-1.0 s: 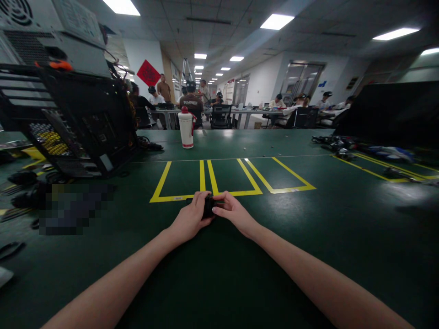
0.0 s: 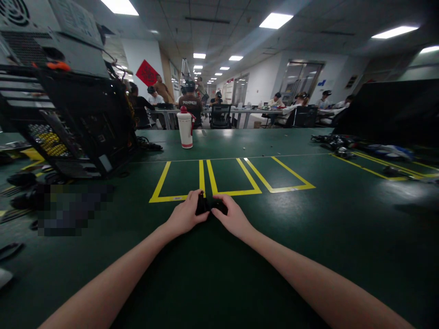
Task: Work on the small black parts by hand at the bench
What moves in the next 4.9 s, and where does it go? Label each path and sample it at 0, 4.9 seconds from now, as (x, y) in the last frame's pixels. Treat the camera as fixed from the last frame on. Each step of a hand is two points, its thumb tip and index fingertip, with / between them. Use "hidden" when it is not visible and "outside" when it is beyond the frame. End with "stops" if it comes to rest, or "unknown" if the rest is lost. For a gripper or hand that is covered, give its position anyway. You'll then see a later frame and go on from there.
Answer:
black computer mouse: (204, 205) (143, 265)
left hand: (208, 212)/(204, 192) (145, 270)/(160, 239)
right hand: (214, 210)/(213, 197) (198, 257)/(194, 244)

